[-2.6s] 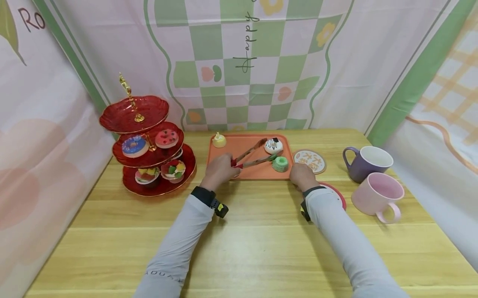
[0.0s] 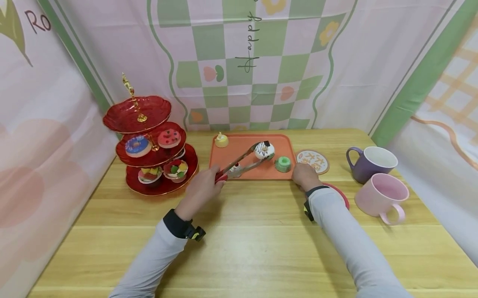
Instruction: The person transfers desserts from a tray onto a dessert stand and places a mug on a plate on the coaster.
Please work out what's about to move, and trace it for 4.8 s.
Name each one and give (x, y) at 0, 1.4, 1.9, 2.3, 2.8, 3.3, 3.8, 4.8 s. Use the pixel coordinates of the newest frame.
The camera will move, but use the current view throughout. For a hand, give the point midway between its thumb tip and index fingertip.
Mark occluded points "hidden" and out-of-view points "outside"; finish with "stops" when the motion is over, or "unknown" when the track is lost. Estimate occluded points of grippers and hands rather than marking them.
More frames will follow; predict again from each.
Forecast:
metal tongs with red handle: (241, 166) (200, 174) (175, 175) (163, 176) (147, 176) (138, 178) (128, 181) (120, 184)
white donut with chocolate drizzle: (264, 150) (231, 151) (208, 143) (199, 141) (183, 138) (171, 142) (161, 146) (156, 154)
left hand: (230, 181) (187, 191) (162, 191) (151, 193) (135, 197) (123, 202) (113, 206) (103, 211)

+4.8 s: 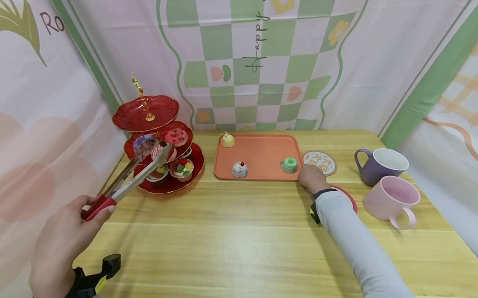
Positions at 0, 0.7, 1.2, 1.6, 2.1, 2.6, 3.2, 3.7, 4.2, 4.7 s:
metal tongs with red handle: (128, 182) (135, 177) (152, 181) (168, 184) (184, 186) (198, 189) (209, 186) (211, 185) stops
left hand: (111, 208) (119, 204) (140, 203) (155, 203) (170, 206) (183, 205) (195, 202) (200, 201) stops

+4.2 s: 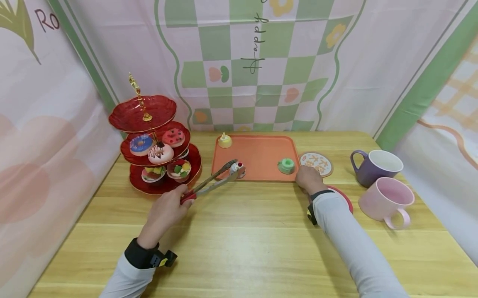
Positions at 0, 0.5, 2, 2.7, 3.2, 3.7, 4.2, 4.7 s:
metal tongs with red handle: (210, 184) (207, 183) (185, 162) (170, 150) (158, 141) (144, 134) (139, 135) (143, 136)
white cream cake with cherry: (237, 170) (235, 168) (216, 135) (200, 114) (186, 99) (167, 93) (157, 99) (161, 109)
left hand: (199, 200) (196, 200) (172, 184) (157, 175) (146, 169) (130, 161) (127, 164) (130, 167)

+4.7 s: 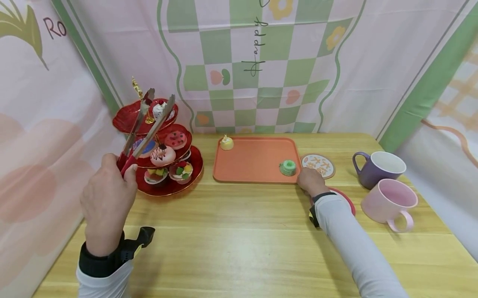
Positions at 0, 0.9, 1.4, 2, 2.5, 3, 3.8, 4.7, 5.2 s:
metal tongs with red handle: (145, 137) (165, 139) (181, 147) (198, 159) (205, 160) (207, 159) (211, 156) stops
left hand: (132, 167) (154, 165) (171, 170) (188, 177) (195, 178) (200, 173) (205, 171) stops

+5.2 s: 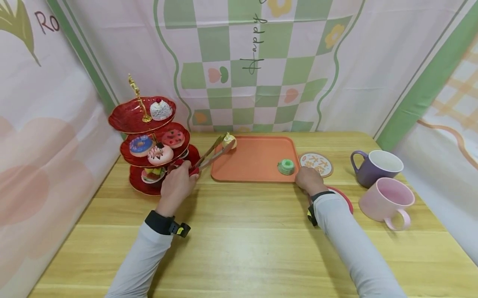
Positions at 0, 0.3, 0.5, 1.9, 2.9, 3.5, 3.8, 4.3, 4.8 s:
metal tongs with red handle: (211, 156) (208, 157) (206, 158) (192, 164) (165, 159) (140, 159) (131, 160) (103, 164) (92, 162)
yellow cake with cream topping: (229, 142) (229, 141) (229, 141) (225, 137) (204, 117) (179, 109) (170, 110) (143, 110) (130, 110)
left hand: (202, 174) (199, 174) (198, 177) (177, 186) (150, 185) (125, 187) (117, 189) (91, 198) (76, 198)

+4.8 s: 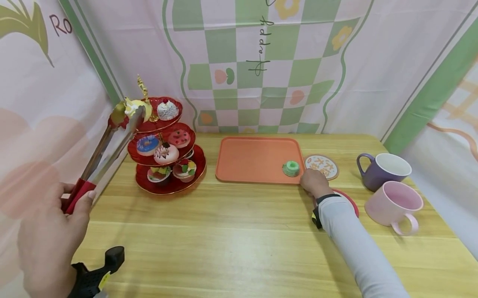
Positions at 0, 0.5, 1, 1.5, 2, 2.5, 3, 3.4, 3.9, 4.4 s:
metal tongs with red handle: (101, 161) (99, 158) (97, 159) (95, 160) (119, 157) (156, 163) (184, 169) (211, 176) (229, 182) (241, 179)
left hand: (85, 195) (84, 192) (85, 191) (82, 192) (108, 188) (145, 187) (171, 189) (196, 193) (216, 198) (228, 190)

